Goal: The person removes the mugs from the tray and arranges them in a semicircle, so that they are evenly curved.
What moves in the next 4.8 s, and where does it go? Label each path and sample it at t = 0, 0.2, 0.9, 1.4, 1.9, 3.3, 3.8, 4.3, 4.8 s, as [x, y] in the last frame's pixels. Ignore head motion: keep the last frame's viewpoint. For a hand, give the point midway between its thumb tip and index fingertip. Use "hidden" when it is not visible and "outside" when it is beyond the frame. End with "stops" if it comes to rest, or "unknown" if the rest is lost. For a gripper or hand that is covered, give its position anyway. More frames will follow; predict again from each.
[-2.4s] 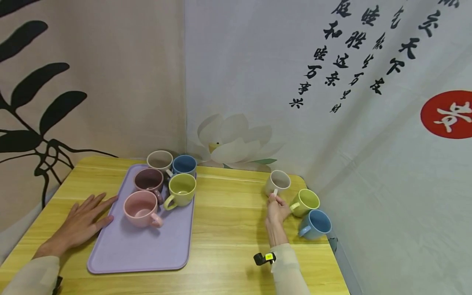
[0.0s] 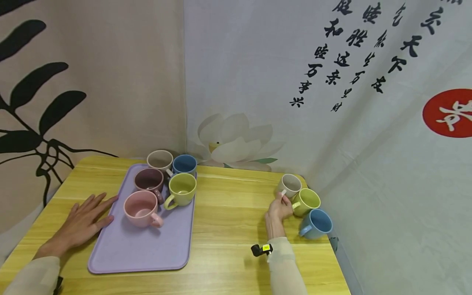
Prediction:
right hand: [275, 193] [275, 193] [275, 194] [260, 193] [223, 196] [164, 210] [160, 210] [159, 210] [165, 212]

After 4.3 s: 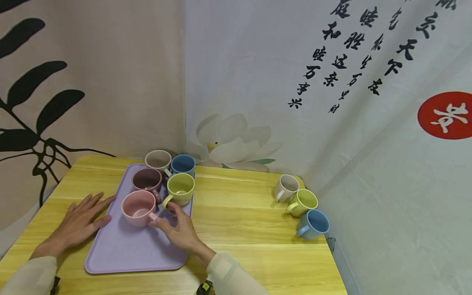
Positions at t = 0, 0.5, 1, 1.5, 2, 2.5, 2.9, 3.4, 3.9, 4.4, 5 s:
yellow-green mug: [181, 188] [180, 189] [179, 191] [181, 191] [196, 186] [219, 184] [236, 183] [252, 182] [261, 181] [265, 180] [267, 178]
right hand: [157, 210] [163, 212] [171, 212] [175, 212] [192, 208] [216, 204] [232, 201] [247, 198] [254, 195] [258, 193] [261, 191]

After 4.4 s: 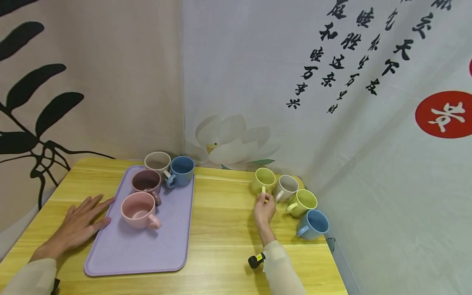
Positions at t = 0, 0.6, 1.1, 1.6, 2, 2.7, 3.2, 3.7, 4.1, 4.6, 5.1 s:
right hand: [257, 193] [261, 191] [262, 191] [262, 189] [261, 189] [259, 192] [228, 197] [190, 207] [168, 214] [154, 224] [149, 226]

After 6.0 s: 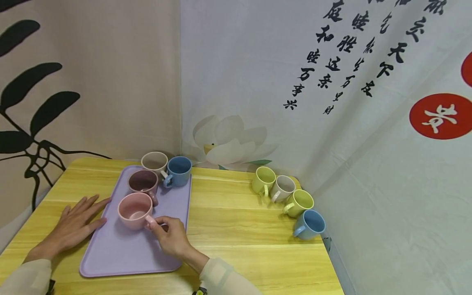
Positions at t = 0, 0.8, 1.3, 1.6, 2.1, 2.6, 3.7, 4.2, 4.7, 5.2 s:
pink mug: [135, 210] [144, 217] [161, 214] [178, 208] [202, 196] [224, 189] [243, 178] stops
right hand: [145, 223] [156, 231] [172, 230] [186, 225] [207, 212] [224, 205] [239, 191] stops

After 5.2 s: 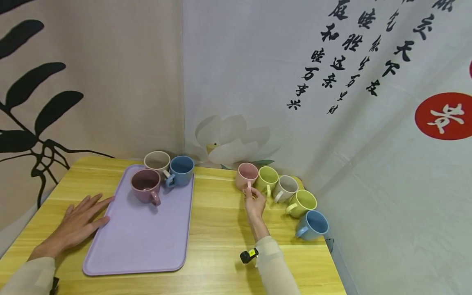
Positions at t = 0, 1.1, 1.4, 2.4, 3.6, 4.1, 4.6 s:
right hand: [242, 187] [244, 187] [243, 186] [194, 190] [155, 204] [149, 203] [149, 204]

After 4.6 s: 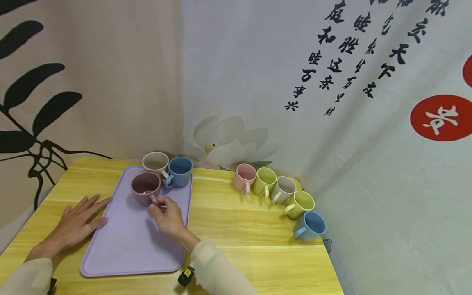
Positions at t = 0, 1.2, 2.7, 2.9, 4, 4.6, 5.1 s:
dark mauve mug: [146, 188] [165, 194] [216, 183] [220, 183] [226, 182] stops
right hand: [147, 204] [166, 212] [215, 198] [219, 197] [227, 195] [228, 195] [232, 194]

